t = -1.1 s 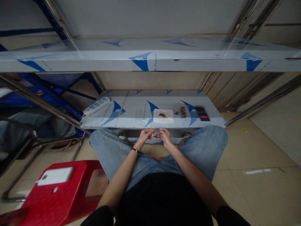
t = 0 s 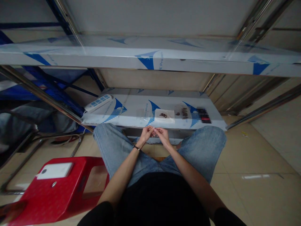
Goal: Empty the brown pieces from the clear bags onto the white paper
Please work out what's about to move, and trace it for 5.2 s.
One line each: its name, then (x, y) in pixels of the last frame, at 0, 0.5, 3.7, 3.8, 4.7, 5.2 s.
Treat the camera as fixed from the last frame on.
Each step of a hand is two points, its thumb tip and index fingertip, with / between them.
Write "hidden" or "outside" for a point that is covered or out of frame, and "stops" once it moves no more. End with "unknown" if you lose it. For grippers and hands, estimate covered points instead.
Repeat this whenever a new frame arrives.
small clear plastic bag: (154, 132) (156, 132) (150, 122) (150, 121) (160, 113) (166, 109)
left hand: (156, 128)/(154, 131) (158, 129)/(157, 132) (153, 126)/(151, 125) (153, 125)/(150, 124) unknown

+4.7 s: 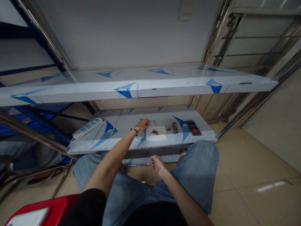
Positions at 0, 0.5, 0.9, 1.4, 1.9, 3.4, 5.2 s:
small clear plastic bag: (150, 132) (155, 127) (156, 124) (137, 126) (132, 140) stops
small clear plastic bag: (168, 128) (168, 128) (168, 128) (168, 128) (169, 130) (149, 154) (143, 156)
right hand: (151, 157)/(152, 159) (154, 151)/(153, 153) (156, 150)/(155, 151) (157, 149)/(157, 150) (170, 136)/(168, 129) (152, 150)/(154, 151) unknown

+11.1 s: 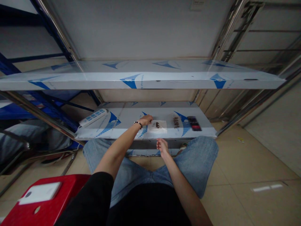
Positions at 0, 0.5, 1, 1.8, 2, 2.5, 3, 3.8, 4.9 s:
small clear plastic bag: (155, 124) (156, 124) (143, 120) (137, 127) stops
small clear plastic bag: (176, 126) (176, 126) (176, 126) (176, 126) (176, 126) (176, 124) (177, 123) (154, 141) (150, 144)
left hand: (151, 125)/(151, 124) (153, 124)/(153, 123) (142, 118)/(142, 118) (140, 134)/(139, 134) (140, 135)/(141, 135) (144, 141)/(147, 139) (147, 143)/(149, 140) (150, 137)/(152, 141) (154, 144)/(153, 145)
right hand: (158, 140)/(158, 140) (158, 141)/(157, 141) (162, 139)/(162, 139) (179, 127)/(178, 124) (175, 126)/(175, 121) (178, 127)/(177, 120) (182, 123)/(180, 121) (159, 140)/(162, 140) (150, 141)/(152, 143)

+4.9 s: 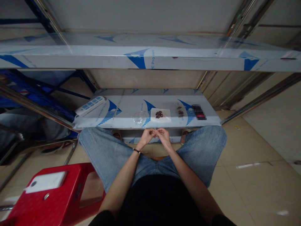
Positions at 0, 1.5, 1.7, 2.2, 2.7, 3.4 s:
left hand: (159, 133)/(158, 134) (150, 128)/(152, 127) (150, 126)/(152, 127) (152, 127)/(152, 126) (154, 128)/(153, 128) (156, 135)/(155, 135)
right hand: (155, 130)/(157, 132) (159, 127)/(158, 129) (159, 127)/(159, 127) (161, 126)/(161, 127) (161, 126)/(161, 127) (158, 129)/(160, 124)

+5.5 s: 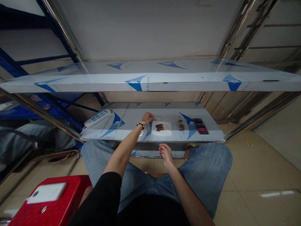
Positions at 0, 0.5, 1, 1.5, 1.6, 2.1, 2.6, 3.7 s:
small clear plastic bag: (158, 121) (142, 129) stops
small clear plastic bag: (182, 127) (182, 127) (182, 127) (180, 121) (178, 119) (155, 140) (148, 148) (149, 149)
left hand: (154, 117)/(154, 119) (139, 126)/(138, 125) (140, 135)/(142, 134) (139, 140)/(141, 138) (138, 140)/(140, 139) (148, 139)/(151, 143) (147, 142)/(148, 145) (151, 146)/(151, 148)
right hand: (161, 146)/(160, 146) (174, 134)/(175, 130) (179, 128)/(178, 121) (179, 125)/(178, 121) (179, 124)/(178, 118) (158, 141)/(153, 137) (155, 148)/(150, 146) (150, 145)/(150, 147)

